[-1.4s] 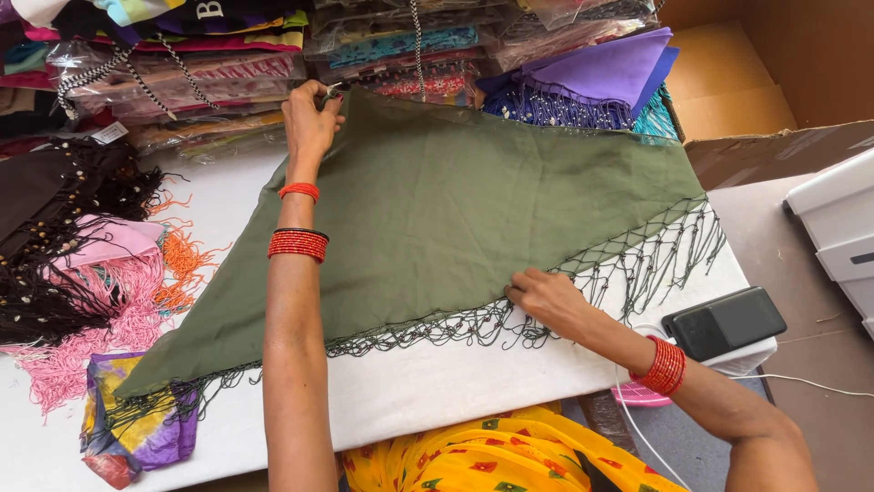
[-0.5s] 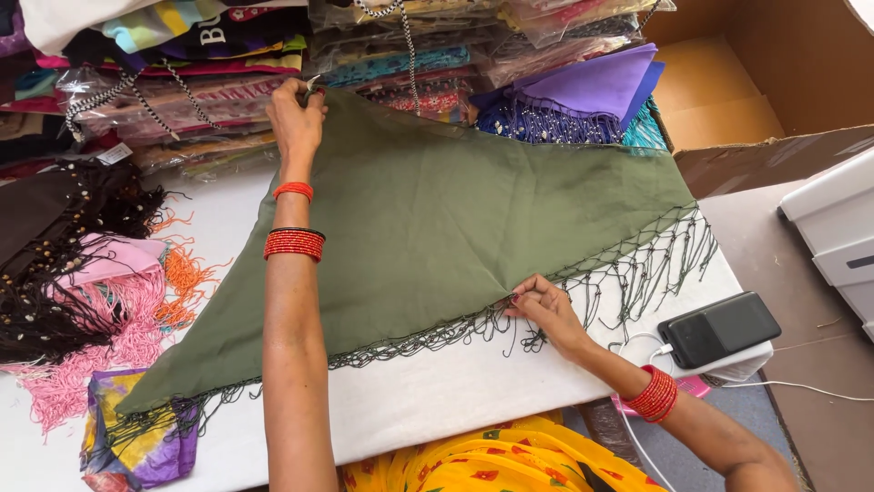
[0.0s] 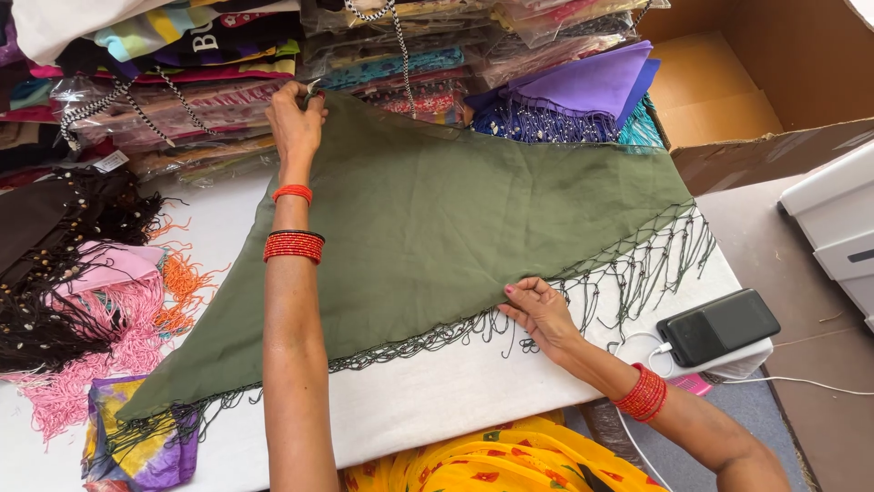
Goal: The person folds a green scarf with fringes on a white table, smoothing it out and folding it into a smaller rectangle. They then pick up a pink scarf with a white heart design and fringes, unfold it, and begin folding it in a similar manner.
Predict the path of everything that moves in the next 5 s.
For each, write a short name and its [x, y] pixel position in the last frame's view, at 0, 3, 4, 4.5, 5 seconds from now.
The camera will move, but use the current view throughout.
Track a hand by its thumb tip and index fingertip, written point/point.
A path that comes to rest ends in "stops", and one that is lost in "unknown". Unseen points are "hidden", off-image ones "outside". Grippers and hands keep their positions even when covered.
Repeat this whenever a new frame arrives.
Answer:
olive green fringed scarf: [407, 236] [405, 99] [382, 42] outside [97, 286]
left hand: [318, 94]/[314, 97] outside unknown

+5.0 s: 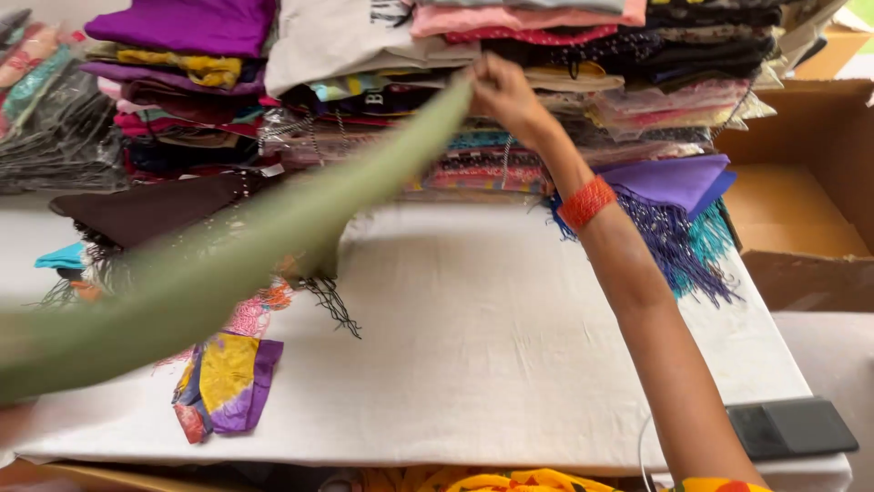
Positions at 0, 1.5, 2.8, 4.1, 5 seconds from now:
olive green fringed scarf: [246, 253] [531, 305] [531, 302] [579, 331] [593, 329]
right hand: [466, 84]/[465, 88] [556, 308]/[543, 296] [716, 426]/[718, 416] outside outside

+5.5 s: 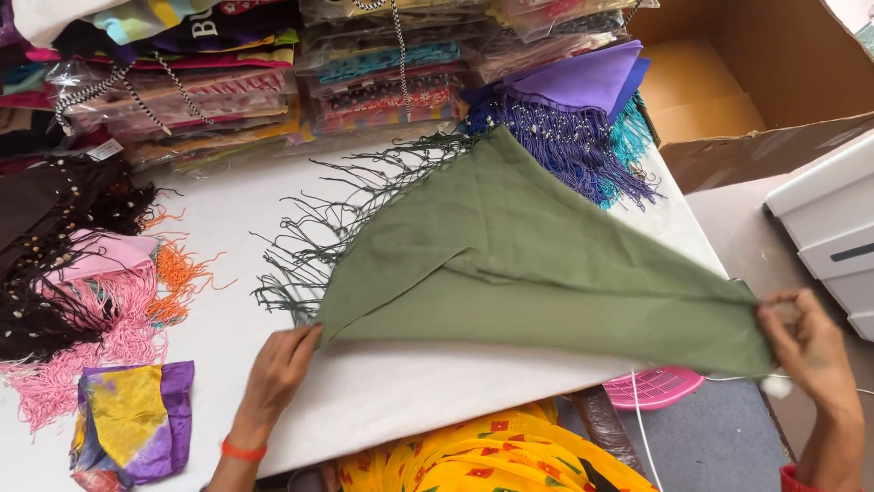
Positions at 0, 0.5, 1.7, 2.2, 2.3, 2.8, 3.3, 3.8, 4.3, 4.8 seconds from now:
olive green fringed scarf: [505, 260] [459, 294] [431, 289] [424, 301] [421, 299] [421, 278] [393, 260] [391, 259] [382, 273] [385, 270]
left hand: [305, 344]/[312, 324] [223, 350]/[229, 335] [204, 334]/[206, 320] [195, 340]/[197, 326] [194, 340]/[196, 325] [185, 315]/[186, 303] [153, 258]/[156, 258] [161, 271]/[162, 268] [158, 276]/[160, 274] [163, 283]/[161, 264]
right hand: [762, 313]/[767, 308] [649, 426]/[635, 405] [376, 306]/[376, 295] [437, 243]/[436, 226] [463, 188]/[476, 171] [464, 158]/[477, 148] [441, 145]/[457, 119] [526, 424]/[501, 409] [538, 420]/[523, 415] [509, 372]/[500, 342]

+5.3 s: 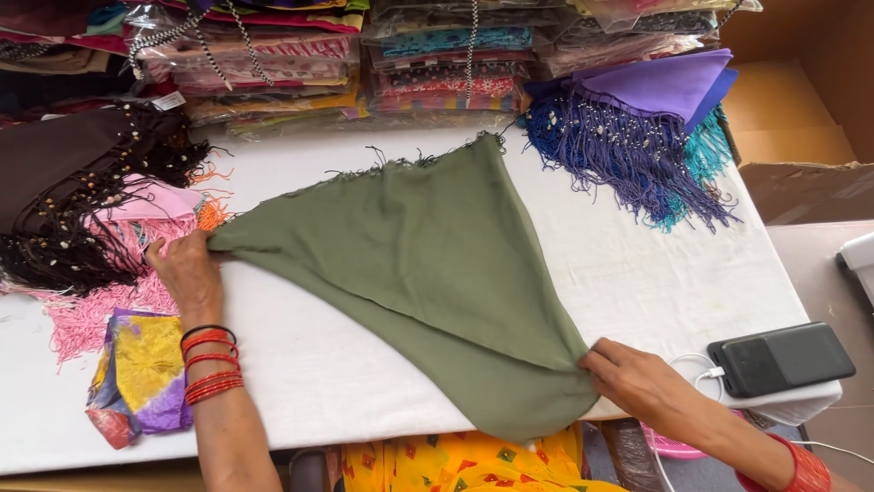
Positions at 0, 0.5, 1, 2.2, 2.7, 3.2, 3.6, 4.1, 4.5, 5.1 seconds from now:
olive green fringed scarf: [430, 267] [434, 279] [436, 277] [435, 267] [437, 261] [439, 258] [436, 256] [440, 270] [392, 238] [341, 225]
left hand: [198, 246]/[206, 238] [220, 240]/[222, 215] [476, 396]/[487, 342] [536, 456]/[554, 390] [528, 440]/[563, 429] [494, 440]/[543, 428] [528, 424]/[541, 406] [520, 412]/[546, 381] [318, 286]/[321, 258] [218, 255]/[205, 236]
right hand: [594, 388]/[582, 364] [580, 366]/[567, 329] [478, 189]/[477, 154] [489, 162]/[515, 149] [521, 164]/[497, 149] [517, 162]/[488, 154] [516, 164]/[486, 153] [514, 158]/[485, 150] [489, 131]/[464, 126] [471, 123]/[492, 129]

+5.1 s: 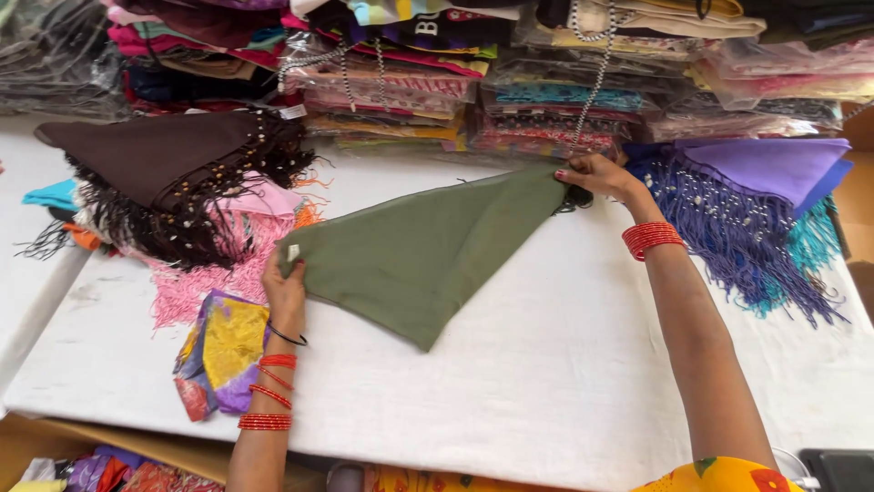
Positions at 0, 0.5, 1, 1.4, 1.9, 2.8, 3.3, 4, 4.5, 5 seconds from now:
olive green fringed scarf: [417, 253] [420, 246] [421, 250] [485, 295] [555, 335] [559, 330] [561, 318] [562, 315] [562, 301] [562, 299]
left hand: [303, 261]/[296, 242] [420, 313]/[406, 276] [435, 316]/[436, 318] [524, 374]/[520, 371] [559, 403]/[559, 374] [425, 333]/[419, 297] [479, 362]/[488, 313] [587, 427]/[597, 400] [580, 354]/[580, 337] [543, 287]/[568, 266]
right hand: [557, 177]/[576, 185] [548, 201]/[556, 176] [544, 217]/[535, 207] [634, 240]/[613, 233] [705, 272]/[671, 256] [637, 288]/[655, 242] [658, 273]/[659, 235] [716, 323]/[694, 281] [681, 326]/[665, 270] [704, 273]/[680, 250]

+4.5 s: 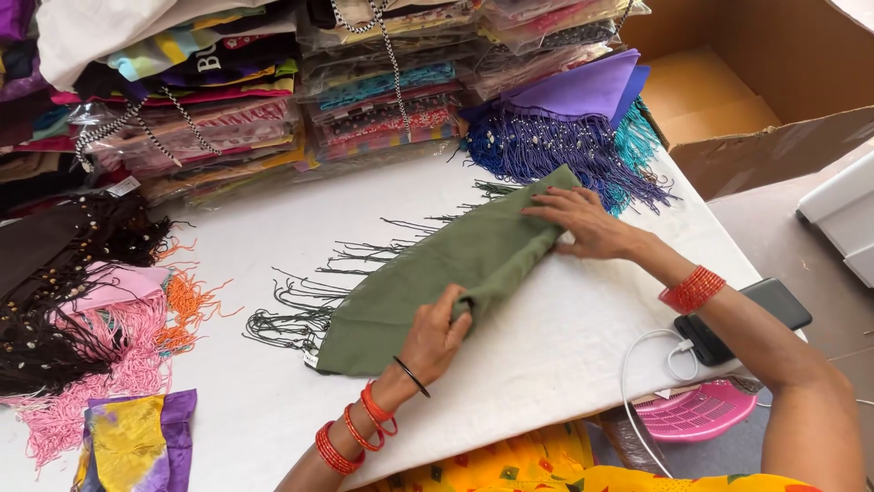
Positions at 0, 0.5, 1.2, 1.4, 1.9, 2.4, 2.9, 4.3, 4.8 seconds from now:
olive green fringed scarf: [444, 273] [443, 272] [479, 212] [571, 252] [571, 328] [438, 305] [429, 306] [436, 311] [431, 315]
left hand: [468, 315]/[464, 299] [404, 268]/[417, 241] [368, 260]/[338, 290] [404, 321]/[352, 359] [428, 327]/[382, 345] [348, 301]/[332, 311] [348, 317]/[342, 295] [368, 306]/[361, 278] [404, 334]/[376, 287]
right hand: [555, 255]/[523, 212] [561, 202]/[534, 190] [599, 135]/[593, 109] [783, 94]/[758, 86] [678, 100]/[642, 66] [429, 158]/[417, 145] [442, 385]/[429, 358] [476, 463]/[472, 434] [476, 323]/[461, 277]

